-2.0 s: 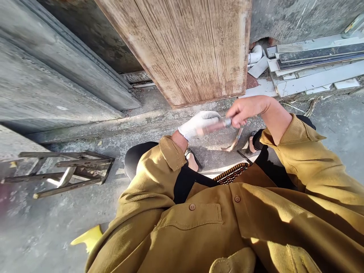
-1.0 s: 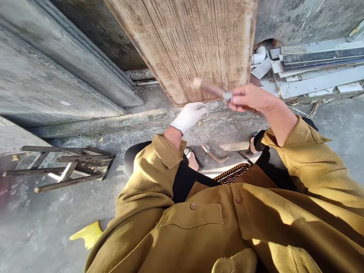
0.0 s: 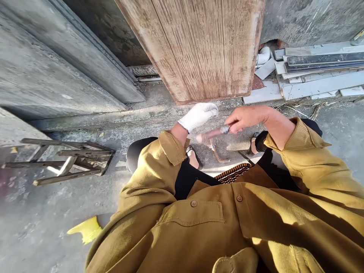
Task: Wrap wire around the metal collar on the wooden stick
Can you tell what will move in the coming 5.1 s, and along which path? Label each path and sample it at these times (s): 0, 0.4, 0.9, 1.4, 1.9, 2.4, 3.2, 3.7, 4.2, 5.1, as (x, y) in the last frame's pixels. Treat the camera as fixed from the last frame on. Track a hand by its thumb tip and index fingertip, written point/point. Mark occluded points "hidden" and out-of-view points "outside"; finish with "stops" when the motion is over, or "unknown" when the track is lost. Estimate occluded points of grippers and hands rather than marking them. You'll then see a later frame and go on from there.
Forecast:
straight wooden stick with wire coil: (225, 130) (232, 103) (226, 126) (237, 112) (234, 107) (236, 119) (235, 105) (226, 115) (235, 107) (233, 117)
curved wooden stick with wire: (217, 154) (217, 155) (218, 152) (219, 152) (221, 149) (220, 150) (221, 151) (216, 138) (226, 137) (220, 135)
left hand: (217, 114)/(216, 118) (226, 122)/(223, 126) (222, 119)/(221, 121) (224, 121)/(222, 124) (223, 120)/(221, 124) (224, 121)/(222, 125) (227, 123)/(225, 128) (219, 116)/(219, 119) (226, 123)/(225, 128) (224, 121)/(222, 125)
right hand: (230, 131)/(234, 133) (235, 107)/(237, 109) (232, 126)/(236, 128) (240, 116)/(245, 118) (232, 115)/(238, 117) (239, 120)/(245, 121) (240, 110)/(243, 113) (230, 122)/(237, 123) (239, 112)/(243, 115) (237, 115)/(241, 117)

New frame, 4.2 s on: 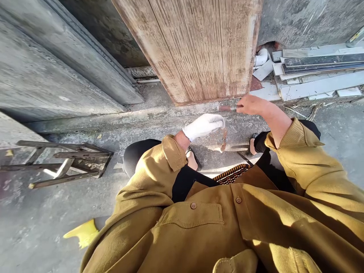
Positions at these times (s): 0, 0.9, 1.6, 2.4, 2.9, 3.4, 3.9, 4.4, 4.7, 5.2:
straight wooden stick with wire coil: (233, 108) (232, 118) (233, 85) (224, 106) (224, 98) (246, 72) (254, 78) (236, 85) (217, 102) (234, 104)
curved wooden stick with wire: (224, 138) (219, 137) (210, 138) (210, 127) (219, 115) (227, 116) (230, 120) (201, 114) (215, 138) (236, 149)
left hand: (224, 124)/(223, 129) (222, 122)/(221, 126) (225, 127)/(224, 132) (221, 119)/(217, 123) (215, 132)/(215, 113) (218, 127)/(219, 114) (219, 130)/(222, 116) (199, 113)/(203, 118) (211, 108)/(213, 104) (227, 121)/(226, 124)
right hand: (238, 113)/(241, 116) (235, 116)/(239, 118) (233, 91)/(233, 97) (225, 116)/(230, 116) (221, 106)/(230, 109) (241, 69)/(247, 84) (253, 65)/(255, 81) (237, 97)/(232, 110) (214, 106)/(216, 110) (235, 111)/(241, 112)

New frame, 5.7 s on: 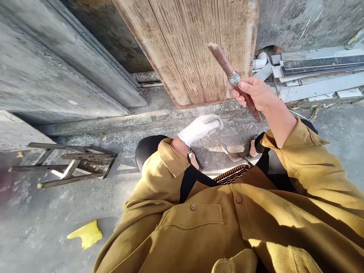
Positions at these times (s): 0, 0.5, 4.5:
straight wooden stick with wire coil: (234, 80) (230, 144) (230, 131)
right hand: (227, 86)/(232, 95) (239, 143)/(242, 143) (229, 136)/(238, 130)

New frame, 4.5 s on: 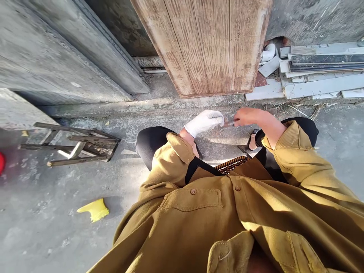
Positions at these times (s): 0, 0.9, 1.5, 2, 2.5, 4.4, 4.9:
straight wooden stick with wire coil: (232, 124) (233, 131) (237, 98) (231, 105) (231, 124) hidden (254, 73)
left hand: (224, 121)/(222, 126) (222, 119)/(221, 123) (223, 121)/(222, 126) (219, 115)/(219, 120) (223, 120)/(222, 124) (225, 121)/(223, 126) (232, 124)/(230, 129)
right hand: (230, 129)/(240, 123) (237, 136)/(241, 130) (237, 104)/(243, 106) (232, 115)/(238, 116) (235, 127)/(241, 127) unknown

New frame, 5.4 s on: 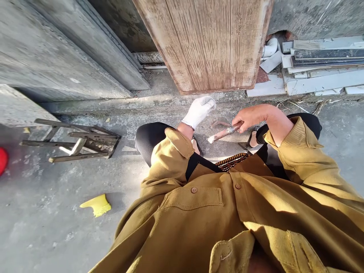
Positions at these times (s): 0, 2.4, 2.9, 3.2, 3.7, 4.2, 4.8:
straight wooden stick with wire coil: (231, 130) hidden hidden hidden (245, 75) (247, 74) (250, 72)
curved wooden stick with wire: (222, 124) (218, 130) (217, 132) (218, 128) (216, 135) (222, 137) (222, 137)
left hand: (213, 102)/(214, 108) (223, 113)/(221, 118) (229, 117)/(227, 123) (227, 115)/(222, 121) (232, 116)/(229, 122) (227, 108)/(230, 115) (230, 118)/(230, 122)

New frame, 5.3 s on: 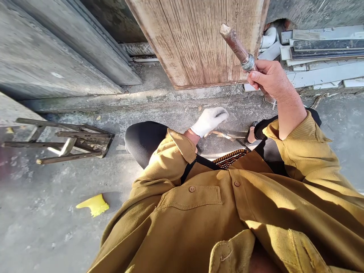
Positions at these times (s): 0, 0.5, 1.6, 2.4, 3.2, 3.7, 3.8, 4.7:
straight wooden stick with wire coil: (249, 64) (249, 63) (242, 113) (230, 93) (236, 103) (235, 109) (235, 128) (235, 122)
curved wooden stick with wire: (222, 135) (222, 135) (222, 135) (222, 135) (222, 135) (211, 131) (213, 133) (217, 122)
left hand: (225, 116)/(227, 120) (225, 114)/(228, 120) (216, 109)/(219, 107) (219, 110)/(220, 110) (222, 101)/(227, 107) (224, 116)/(226, 117) (222, 117)/(224, 118) (220, 111)/(219, 114)
right hand: (252, 81)/(251, 81) (249, 86)/(250, 80) (246, 119)/(249, 117) (230, 102)/(239, 100) (238, 112)/(245, 110) (236, 116)/(242, 111) (244, 130)/(245, 127) (232, 109)/(237, 108)

